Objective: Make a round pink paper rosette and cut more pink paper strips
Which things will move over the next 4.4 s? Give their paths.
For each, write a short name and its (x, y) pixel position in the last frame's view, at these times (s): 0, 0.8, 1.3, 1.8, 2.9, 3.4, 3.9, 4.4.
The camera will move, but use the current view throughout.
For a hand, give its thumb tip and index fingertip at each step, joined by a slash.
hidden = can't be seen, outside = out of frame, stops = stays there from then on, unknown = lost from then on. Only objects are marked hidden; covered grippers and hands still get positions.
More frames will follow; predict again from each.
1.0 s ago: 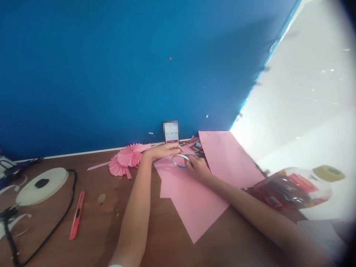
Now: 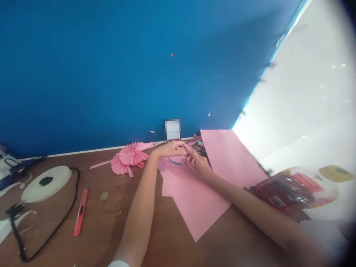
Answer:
thin roll of white tape: (177, 159) (177, 159) (181, 156) (183, 156) (181, 158) (188, 161) (195, 163) (199, 163)
left hand: (188, 154)/(189, 152) (187, 152)/(186, 153) (186, 156)/(187, 152) (183, 150)/(183, 151) (174, 154)/(174, 155) (169, 158)/(169, 159) (168, 162)/(168, 162) (165, 162)/(165, 161)
right hand: (185, 160)/(185, 153) (185, 161)/(189, 157) (185, 162)/(188, 156) (184, 162)/(186, 155) (188, 160)/(184, 159) (188, 155)/(181, 156) (191, 158)/(186, 160) (193, 156)/(189, 159)

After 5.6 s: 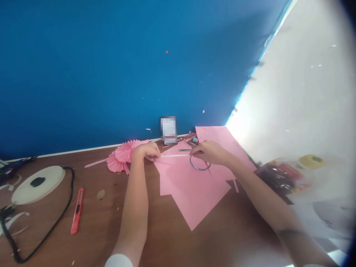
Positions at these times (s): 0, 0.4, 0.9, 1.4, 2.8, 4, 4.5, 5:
thin roll of white tape: (200, 161) (202, 159) (204, 158) (206, 157) (212, 161) hidden hidden hidden
right hand: (197, 154)/(192, 158) (201, 154)/(195, 158) (202, 153)/(196, 156) (203, 151)/(199, 154) (207, 154)/(204, 156) stops

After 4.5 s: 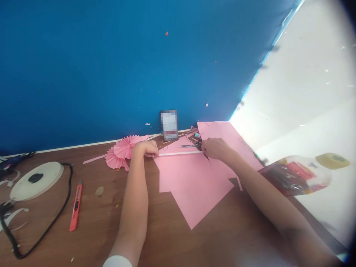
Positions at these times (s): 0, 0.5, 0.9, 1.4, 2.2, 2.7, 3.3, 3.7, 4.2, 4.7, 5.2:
small pink paper sheet: (184, 171) (184, 171) (184, 171) (184, 171) (182, 161) (179, 160) (177, 164) (172, 159) (174, 161) (173, 164) (170, 171)
left hand: (157, 158)/(156, 158) (158, 158)/(157, 157) (158, 159)/(157, 157) (158, 158)/(155, 156) (156, 154)/(154, 152) (177, 143)/(175, 141) (189, 138)/(188, 140) (186, 139)/(187, 142) (188, 140)/(186, 144) (188, 141)/(186, 146) (188, 149)/(190, 153)
right hand: (210, 150)/(207, 152) (209, 150)/(206, 152) (210, 151)/(206, 153) (209, 150)/(205, 152) (208, 140)/(205, 143) (197, 136)/(193, 138) (197, 136)/(192, 137) (193, 139)/(190, 139) (192, 140)/(192, 143) (193, 142)/(194, 144) (199, 136)/(195, 138)

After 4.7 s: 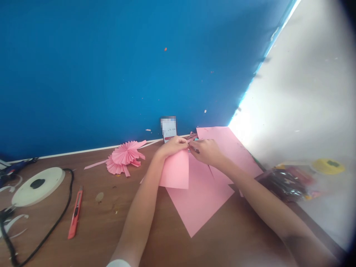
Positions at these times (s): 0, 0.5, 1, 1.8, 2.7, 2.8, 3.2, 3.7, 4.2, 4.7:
small pink paper sheet: (172, 169) (169, 176) (168, 171) (171, 170) (181, 161) (179, 160) (177, 163) (179, 169) (182, 169) (186, 161)
left hand: (188, 146)/(186, 151) (187, 155)/(189, 158) (184, 147)/(186, 150) (185, 148)/(188, 144) (180, 142)/(180, 144) (177, 141)/(176, 145) (179, 145)/(178, 148) (187, 146)/(183, 151) (183, 150)/(183, 151) (179, 146)/(175, 150)
right hand: (192, 147)/(193, 150) (198, 141)/(195, 143) (194, 153)/(186, 147) (193, 157)/(190, 157) (195, 139)/(194, 143) (197, 138)/(195, 142) (192, 141)/(189, 139) (186, 147)/(187, 152) (190, 146)/(189, 151) (195, 141)/(191, 139)

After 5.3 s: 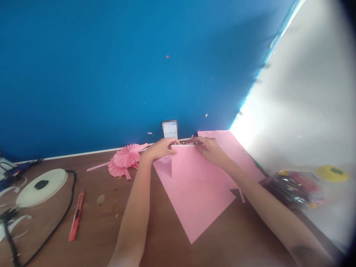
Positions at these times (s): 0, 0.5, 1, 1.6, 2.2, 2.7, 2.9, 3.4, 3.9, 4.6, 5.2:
small pink paper sheet: (194, 162) (198, 169) (200, 167) (201, 168) (203, 170) (210, 173) (213, 175) (214, 173) (211, 172) (207, 178) (207, 178)
left hand: (176, 153)/(179, 148) (185, 149)/(183, 153) (182, 148)/(179, 153) (186, 148)/(184, 150) (187, 148)/(186, 151) (192, 147)/(193, 142) (192, 147)/(192, 144) (194, 145)/(194, 144) (193, 145)/(192, 147) (193, 145)/(191, 145) (193, 142)/(192, 145)
right hand: (197, 145)/(192, 144) (190, 149)/(191, 154) (194, 146)/(192, 152) (192, 146)/(191, 152) (191, 149)/(188, 151) (194, 144)/(195, 148) (194, 143)/(195, 148) (194, 143)/(194, 146) (194, 143)/(194, 147) (195, 144)/(196, 148) (194, 143)/(197, 149)

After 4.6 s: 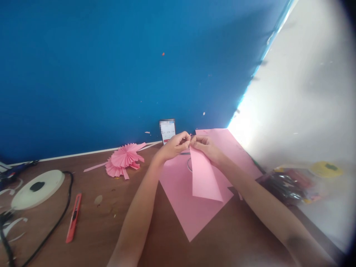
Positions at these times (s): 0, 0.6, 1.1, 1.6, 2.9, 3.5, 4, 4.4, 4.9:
small pink paper sheet: (205, 176) (205, 176) (193, 190) (194, 178) (192, 174) (194, 176) (191, 175) (195, 178) (201, 173)
left hand: (190, 144)/(189, 144) (191, 141)/(189, 143) (180, 133)/(178, 134) (186, 143)/(188, 143) (181, 134)/(182, 138) (183, 141)/(185, 143) (183, 140)/(186, 143) (187, 143)/(186, 144) (191, 138)/(189, 141)
right hand: (192, 142)/(193, 147) (192, 142)/(195, 147) (181, 157)/(183, 159) (190, 143)/(191, 147) (190, 142)/(192, 147) (186, 144)/(183, 146) (189, 142)/(187, 145) (189, 143)/(189, 147) (192, 139)/(194, 143)

